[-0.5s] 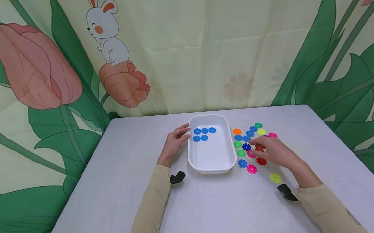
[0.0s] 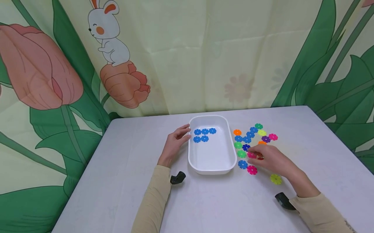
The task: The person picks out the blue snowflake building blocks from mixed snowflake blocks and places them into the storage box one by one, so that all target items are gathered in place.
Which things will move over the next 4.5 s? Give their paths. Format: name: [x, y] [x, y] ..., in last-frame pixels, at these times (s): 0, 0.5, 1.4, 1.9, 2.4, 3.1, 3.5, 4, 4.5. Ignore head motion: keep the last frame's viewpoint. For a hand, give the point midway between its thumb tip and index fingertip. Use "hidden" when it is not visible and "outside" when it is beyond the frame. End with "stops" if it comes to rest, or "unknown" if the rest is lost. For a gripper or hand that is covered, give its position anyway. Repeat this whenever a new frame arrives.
blue snowflake block: [243, 164] [243, 164] [243, 165] [245, 163] [245, 163] [246, 163] [247, 157] [248, 141] [242, 130]
right hand: [250, 158] [245, 161] [244, 167] [246, 167] [245, 167] [245, 167] [246, 161] [248, 145] [242, 132]

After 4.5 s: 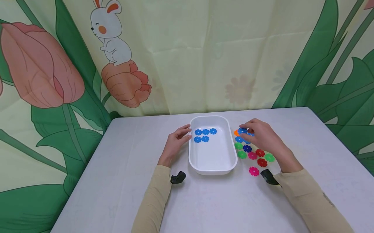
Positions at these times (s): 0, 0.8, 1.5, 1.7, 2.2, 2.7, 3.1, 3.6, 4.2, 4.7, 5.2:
blue snowflake block: [243, 131] [220, 119] [210, 124] [209, 126] [207, 130] [211, 133] [212, 136] stops
right hand: [243, 133] [221, 121] [212, 125] [210, 127] [208, 131] [212, 135] [214, 137] [214, 138] [214, 138] [214, 139] [212, 135]

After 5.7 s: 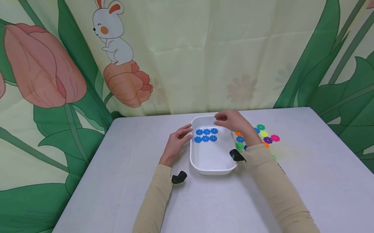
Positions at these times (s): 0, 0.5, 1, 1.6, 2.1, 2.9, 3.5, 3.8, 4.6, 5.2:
blue snowflake block: hidden [252, 135] [252, 135] [252, 135] [252, 134] [252, 134] [252, 133] [252, 133] [250, 127] [234, 117]
right hand: [218, 121] [237, 117] [249, 127] [256, 134] [255, 135] [254, 135] [252, 136] [253, 136] [251, 129] [235, 118]

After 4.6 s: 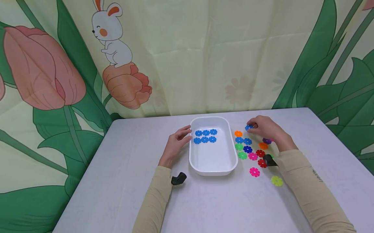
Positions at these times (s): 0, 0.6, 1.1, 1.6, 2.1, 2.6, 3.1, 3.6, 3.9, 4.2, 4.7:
blue snowflake block: [249, 127] [233, 118] [213, 122] [205, 128] [200, 134] [198, 143] [200, 147] stops
right hand: [250, 129] [234, 119] [214, 123] [206, 129] [202, 135] [201, 144] [200, 149] stops

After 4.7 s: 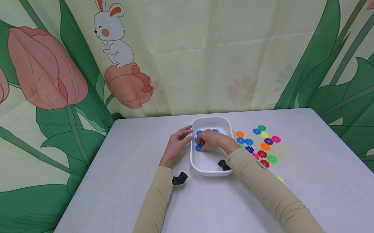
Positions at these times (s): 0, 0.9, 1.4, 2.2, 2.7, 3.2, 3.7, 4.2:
right hand: [201, 148] [200, 140] [217, 121] [250, 133] [254, 138] stops

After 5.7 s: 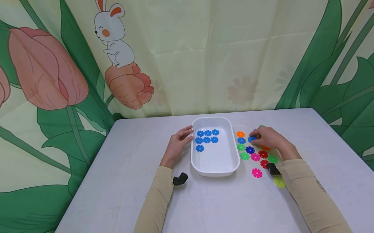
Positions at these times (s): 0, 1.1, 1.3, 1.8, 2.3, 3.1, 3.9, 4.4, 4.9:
blue snowflake block: [252, 138] [243, 124] [238, 121] [226, 120] [216, 121] [208, 132] [207, 140] [208, 146] [209, 147]
right hand: [253, 141] [245, 126] [240, 124] [229, 121] [218, 123] [210, 132] [209, 142] [209, 148] [209, 148]

